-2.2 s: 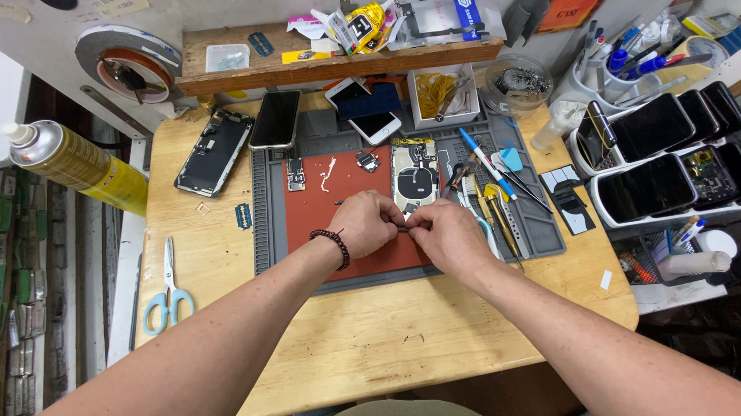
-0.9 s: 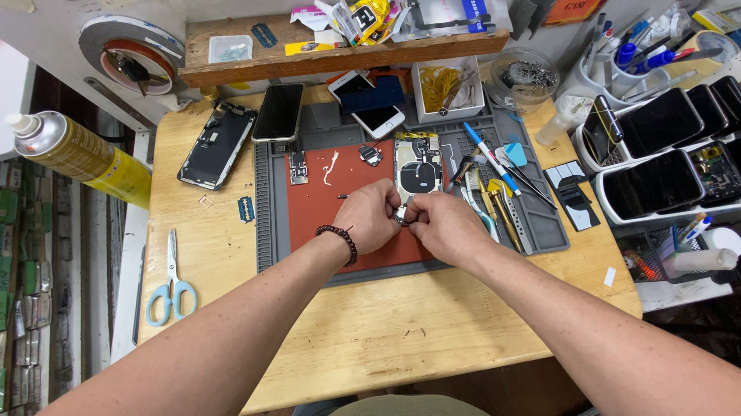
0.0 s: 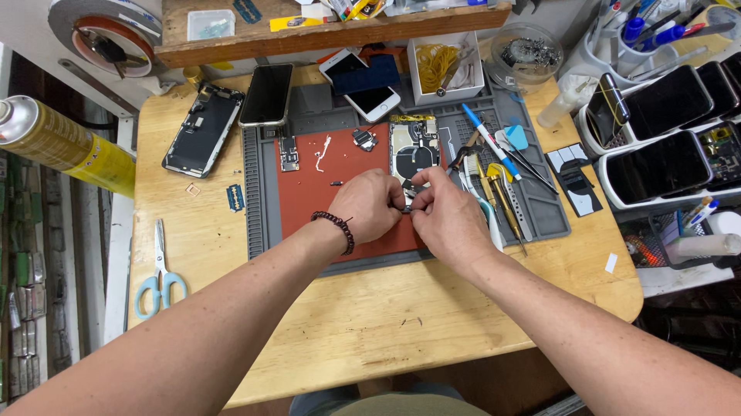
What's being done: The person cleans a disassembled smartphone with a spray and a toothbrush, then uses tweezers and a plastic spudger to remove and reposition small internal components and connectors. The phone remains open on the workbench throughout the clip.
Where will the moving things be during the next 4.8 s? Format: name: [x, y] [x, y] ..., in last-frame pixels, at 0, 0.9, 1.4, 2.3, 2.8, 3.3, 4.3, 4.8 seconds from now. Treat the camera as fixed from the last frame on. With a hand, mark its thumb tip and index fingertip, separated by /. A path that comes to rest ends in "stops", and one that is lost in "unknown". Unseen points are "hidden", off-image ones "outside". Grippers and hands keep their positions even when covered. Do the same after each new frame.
black tweezers: [533, 171] [533, 171] [533, 171] [533, 171] [520, 156] [537, 145] hidden hidden
left hand: [394, 214]/[395, 209] [394, 212]/[385, 192] [395, 217]/[398, 169] [399, 220]/[392, 163] [388, 203]/[383, 158] stops
right hand: [419, 213]/[418, 186] [413, 218]/[412, 211] [411, 224]/[412, 216] [417, 220]/[418, 215] [524, 156]/[528, 143] [537, 149]/[544, 139] [427, 210]/[424, 204] [425, 210]/[423, 205]

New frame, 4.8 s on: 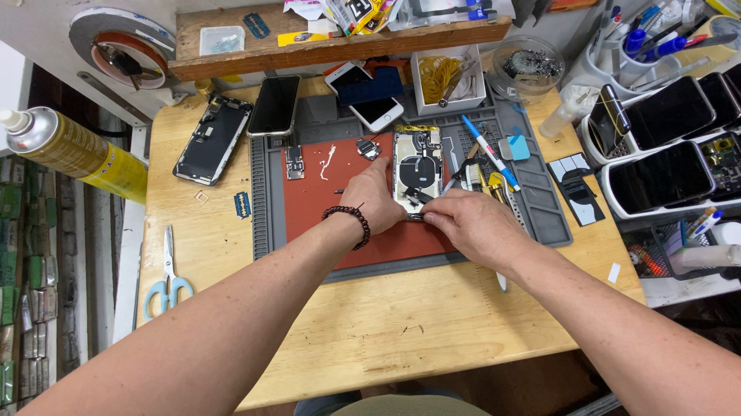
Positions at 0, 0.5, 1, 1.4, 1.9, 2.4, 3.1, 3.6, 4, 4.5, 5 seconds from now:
left hand: [409, 216]/[385, 161] [396, 211]/[385, 162] [392, 223]/[396, 209] [395, 222]/[400, 214] [395, 220]/[401, 216] [392, 219]/[399, 216] [393, 227]/[393, 197] [394, 223]/[392, 199] stops
right hand: [428, 218]/[426, 213] [427, 225]/[425, 214] [429, 223]/[420, 215] [430, 221]/[424, 215] [432, 223]/[431, 212] [416, 229]/[420, 215] [426, 225]/[423, 212] stops

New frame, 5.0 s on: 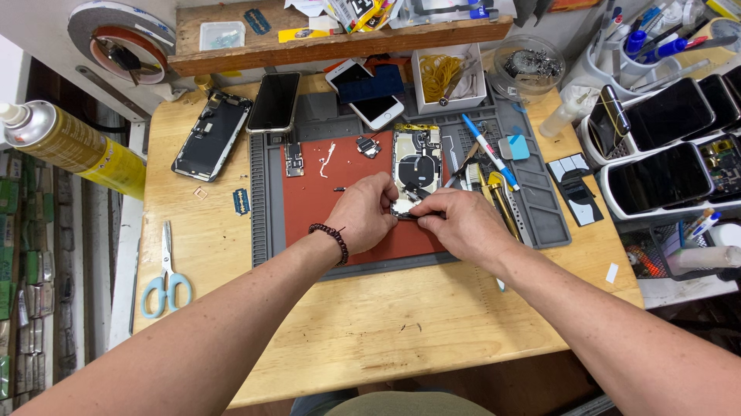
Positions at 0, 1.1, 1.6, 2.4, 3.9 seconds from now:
open smartphone chassis: [417, 171] [416, 172] [415, 172] [414, 174] [419, 146]
black tweezers: [426, 215] [426, 220] [423, 219] [459, 172] [428, 215]
left hand: [393, 222]/[391, 202] [391, 211]/[388, 194] [390, 213]/[385, 196] [381, 184]/[377, 181] [388, 192]/[397, 160]
right hand: [420, 224]/[415, 216] [424, 226]/[417, 216] [423, 228]/[417, 217] [435, 193]/[456, 200] [424, 222]/[421, 206]

